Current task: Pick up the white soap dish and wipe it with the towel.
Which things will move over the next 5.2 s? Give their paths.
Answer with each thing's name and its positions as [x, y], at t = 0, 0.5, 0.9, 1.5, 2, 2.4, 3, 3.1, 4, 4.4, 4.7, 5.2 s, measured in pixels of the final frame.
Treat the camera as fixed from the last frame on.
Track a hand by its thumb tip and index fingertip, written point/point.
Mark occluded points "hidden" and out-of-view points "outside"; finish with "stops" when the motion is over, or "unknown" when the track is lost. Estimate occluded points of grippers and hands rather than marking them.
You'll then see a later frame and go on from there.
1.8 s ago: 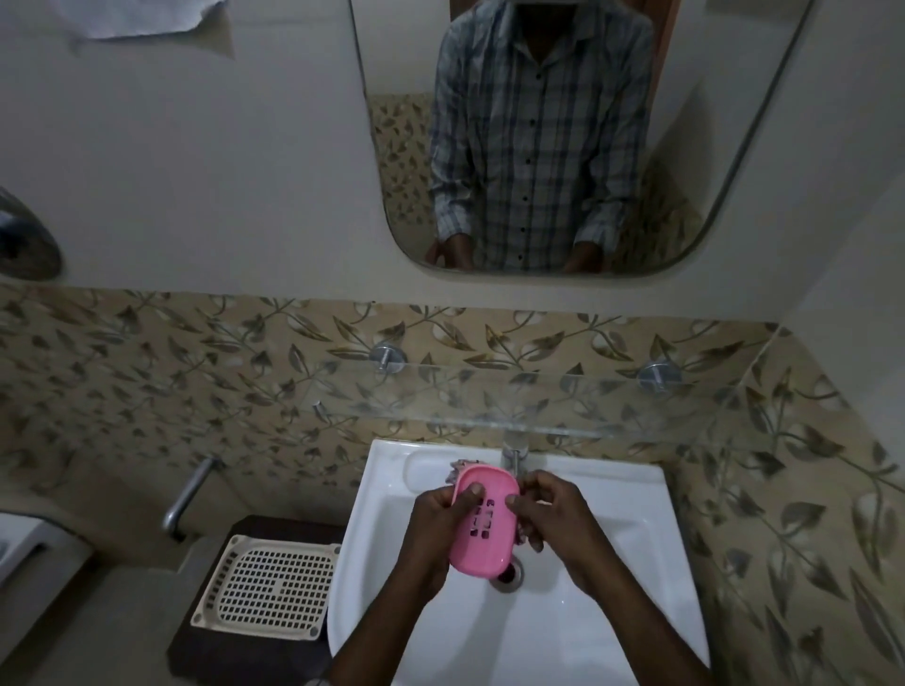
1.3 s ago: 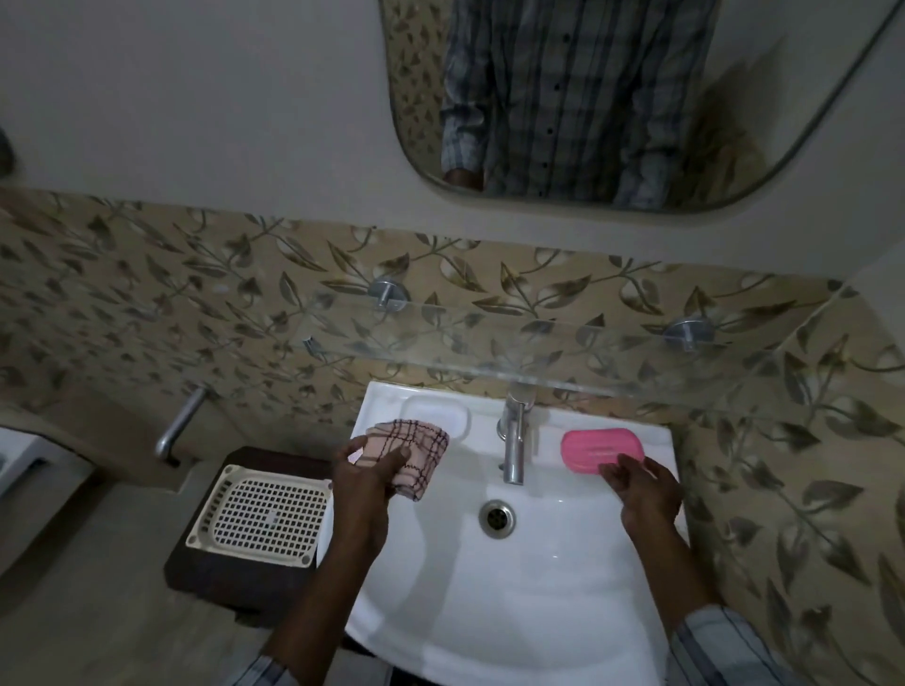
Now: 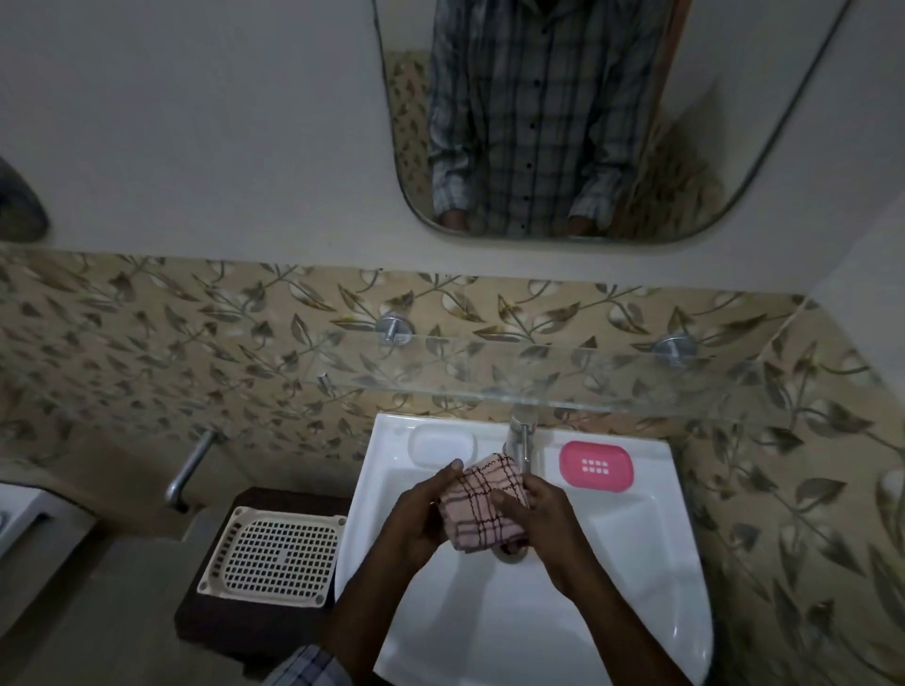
white soap dish with floral label: [441, 447] [441, 447] [441, 447] [441, 447] [465, 460] [487, 471] [523, 490] [517, 478] [479, 434] [451, 472] [444, 517] [463, 506]
checked towel: [482, 504] [491, 506] [506, 484] [553, 520] [561, 496] [571, 511] [583, 503] [585, 507] [493, 495] [526, 442] [471, 504] [486, 508]
left hand: [467, 475]/[478, 484] [481, 508]/[490, 505] [446, 477]/[428, 469] [435, 476]/[428, 411] [454, 523]/[454, 438] [458, 514]/[532, 455] [493, 520]/[524, 451] [506, 512]/[512, 436] [455, 398]/[483, 401] [430, 403]/[478, 457] [454, 421]/[511, 494] [482, 441]/[508, 481]
right hand: [493, 494]/[495, 481] [477, 539]/[465, 518] [497, 484]/[501, 470] [549, 519]/[547, 503] [557, 499]/[557, 481] [564, 510]/[565, 493] [577, 500]/[576, 485] [575, 501]/[578, 487] [500, 509]/[477, 487] [526, 454]/[520, 442] [487, 519]/[458, 502] [514, 505]/[491, 503]

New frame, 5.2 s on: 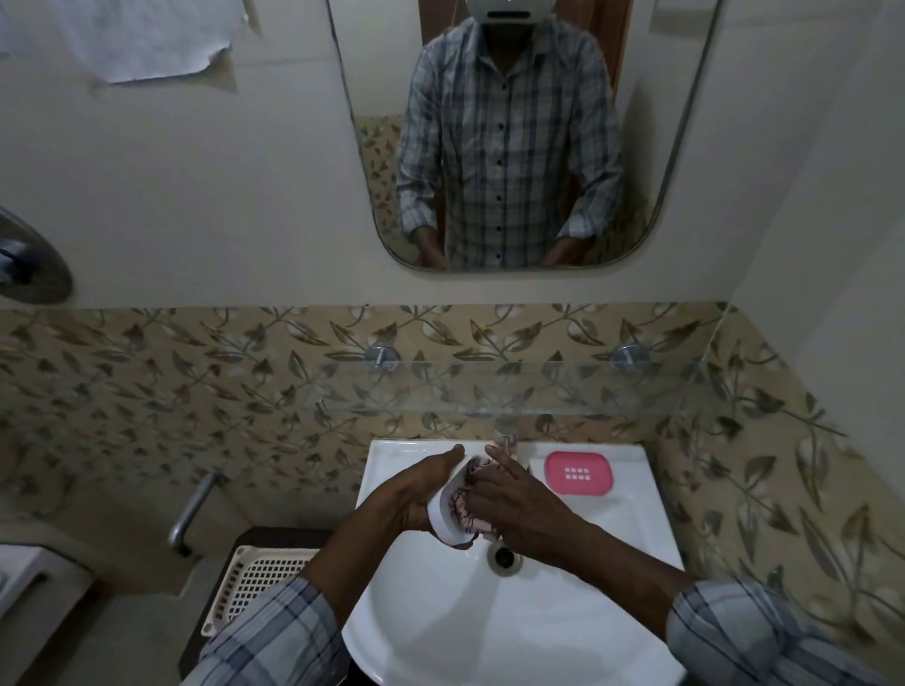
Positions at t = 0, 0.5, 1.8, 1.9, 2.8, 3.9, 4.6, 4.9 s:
white soap dish with floral label: [450, 506] [469, 470] [467, 457] [468, 462] [455, 492] [456, 489] [458, 508] [449, 489]
checked towel: [471, 506] [498, 521] [479, 495] [487, 490] [468, 464] [470, 479] [447, 462] [447, 467]
left hand: [464, 448]/[490, 482] [442, 444]/[463, 439] [440, 408]/[477, 439] [448, 423]/[477, 438] [428, 453]/[469, 466] [430, 437]/[474, 453] [450, 471]/[456, 469] [448, 470]/[456, 482]
right hand: [496, 502]/[475, 503] [492, 514]/[480, 510] [462, 513]/[481, 509] [461, 501]/[472, 506] [456, 465]/[451, 454] [469, 478]/[466, 423] [471, 476]/[450, 442] [462, 475]/[450, 440]

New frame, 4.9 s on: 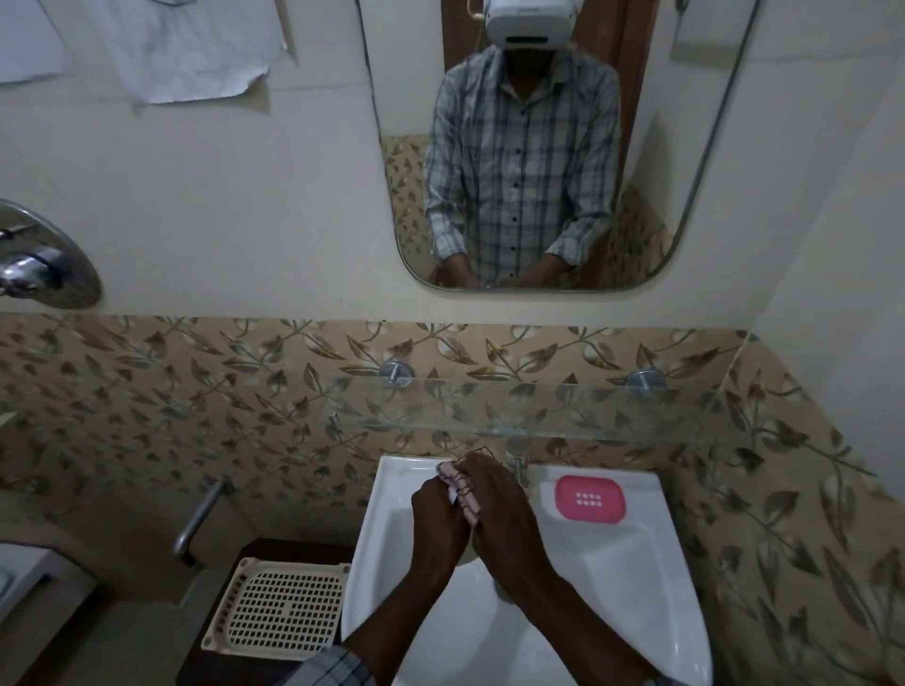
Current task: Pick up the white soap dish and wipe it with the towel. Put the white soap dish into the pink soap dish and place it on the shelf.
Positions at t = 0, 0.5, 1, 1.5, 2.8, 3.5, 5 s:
white soap dish with floral label: [460, 512] [477, 483] [484, 507] [483, 503] [451, 462] [424, 491] [471, 519]
checked towel: [460, 489] [503, 476] [492, 474] [506, 472] [455, 492] [478, 518] [428, 486]
left hand: [459, 493]/[468, 506] [468, 461]/[474, 449] [484, 491]/[470, 456] [455, 472]/[471, 490] [435, 462]/[477, 481] [380, 468]/[413, 468] [468, 483]/[475, 495]
right hand: [474, 498]/[463, 462] [493, 499]/[509, 461] [509, 491]/[495, 454] [502, 484]/[506, 472] [444, 507]/[455, 464] [482, 525]/[476, 494] [537, 509]/[533, 523]

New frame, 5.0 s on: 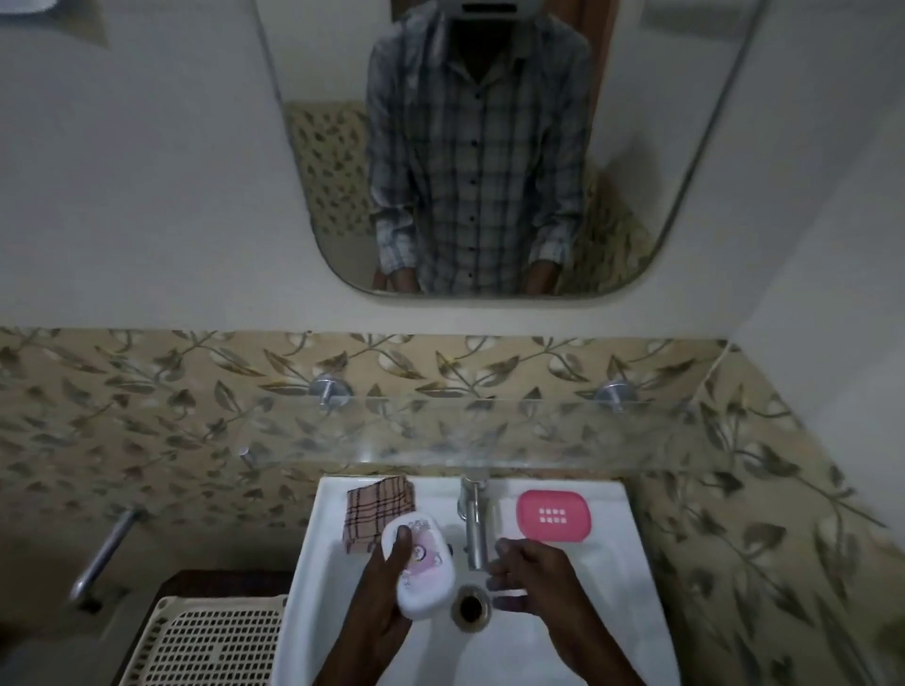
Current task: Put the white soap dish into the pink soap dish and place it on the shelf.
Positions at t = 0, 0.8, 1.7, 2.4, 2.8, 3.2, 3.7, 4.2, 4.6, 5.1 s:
pink soap dish: [553, 515] [553, 514] [525, 568] [484, 555] [481, 558] [480, 569] [465, 561] [471, 548] [471, 528] [462, 551]
white soap dish with floral label: [420, 563] [419, 537] [459, 548] [461, 566] [459, 557] [457, 570] [450, 583] [452, 567] [454, 562] [443, 560]
left hand: [416, 522]/[426, 529] [431, 513]/[415, 518] [474, 532]/[464, 521] [477, 551]/[474, 538] [470, 545]/[474, 528] [483, 552]/[477, 537] [462, 529]/[469, 540] [473, 524]/[470, 529] [474, 527]/[466, 515] [460, 520]/[451, 514]
right hand: [497, 547]/[492, 562] [548, 511]/[542, 524] [543, 548]/[533, 540] [483, 526]/[471, 527] [477, 526]/[453, 541] [496, 534]/[453, 544] [469, 583]/[459, 547] [485, 578]/[464, 550] [487, 564]/[465, 542] [426, 627]/[448, 550]

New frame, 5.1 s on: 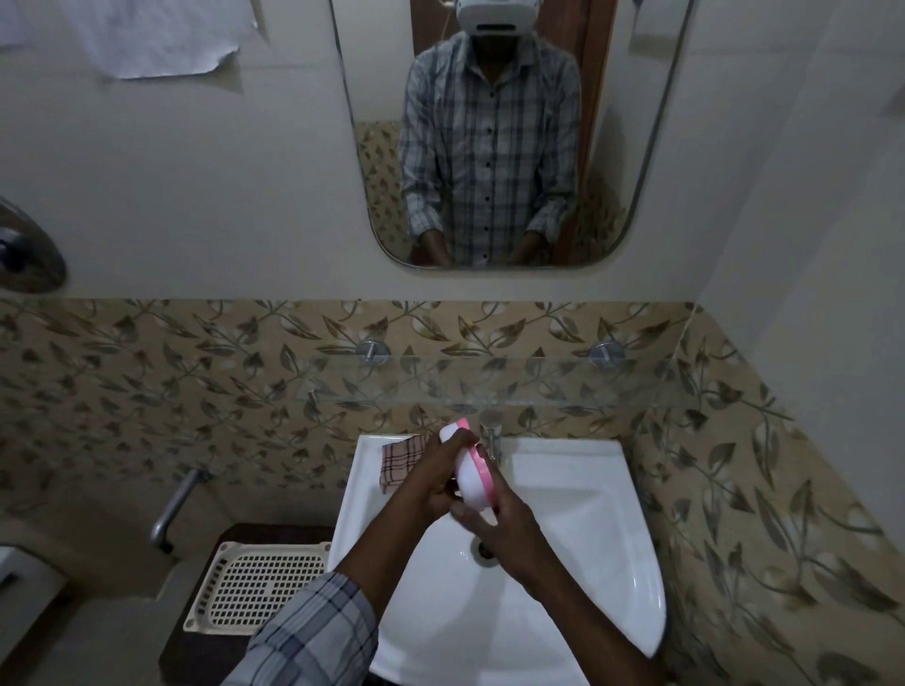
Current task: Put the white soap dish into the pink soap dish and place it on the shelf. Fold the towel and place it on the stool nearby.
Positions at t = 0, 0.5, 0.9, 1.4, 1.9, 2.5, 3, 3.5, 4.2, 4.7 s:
pink soap dish: [481, 464] [495, 496] [486, 432] [493, 386] stops
white soap dish with floral label: [467, 468] [487, 461] [486, 402] [493, 361] stops
checked towel: [403, 460] [403, 460] [403, 460] [403, 460] [403, 460] [403, 460] [402, 444] [395, 428] [433, 472] [426, 493]
left hand: [479, 440]/[472, 441] [462, 459]/[464, 458] [463, 399]/[449, 389] [478, 359]/[463, 369] [477, 358]/[462, 368] [387, 460]/[399, 476] [411, 471]/[394, 479] [418, 451]/[422, 444] [396, 457]/[432, 467] [372, 471]/[381, 488]
right hand: [454, 504]/[470, 459] [510, 471]/[516, 458] [517, 409]/[516, 398] [519, 359]/[528, 352] [518, 360]/[530, 354] [465, 448]/[460, 446] [423, 481]/[432, 463] [407, 473]/[404, 444] [464, 464]/[459, 458] [479, 475]/[471, 471]

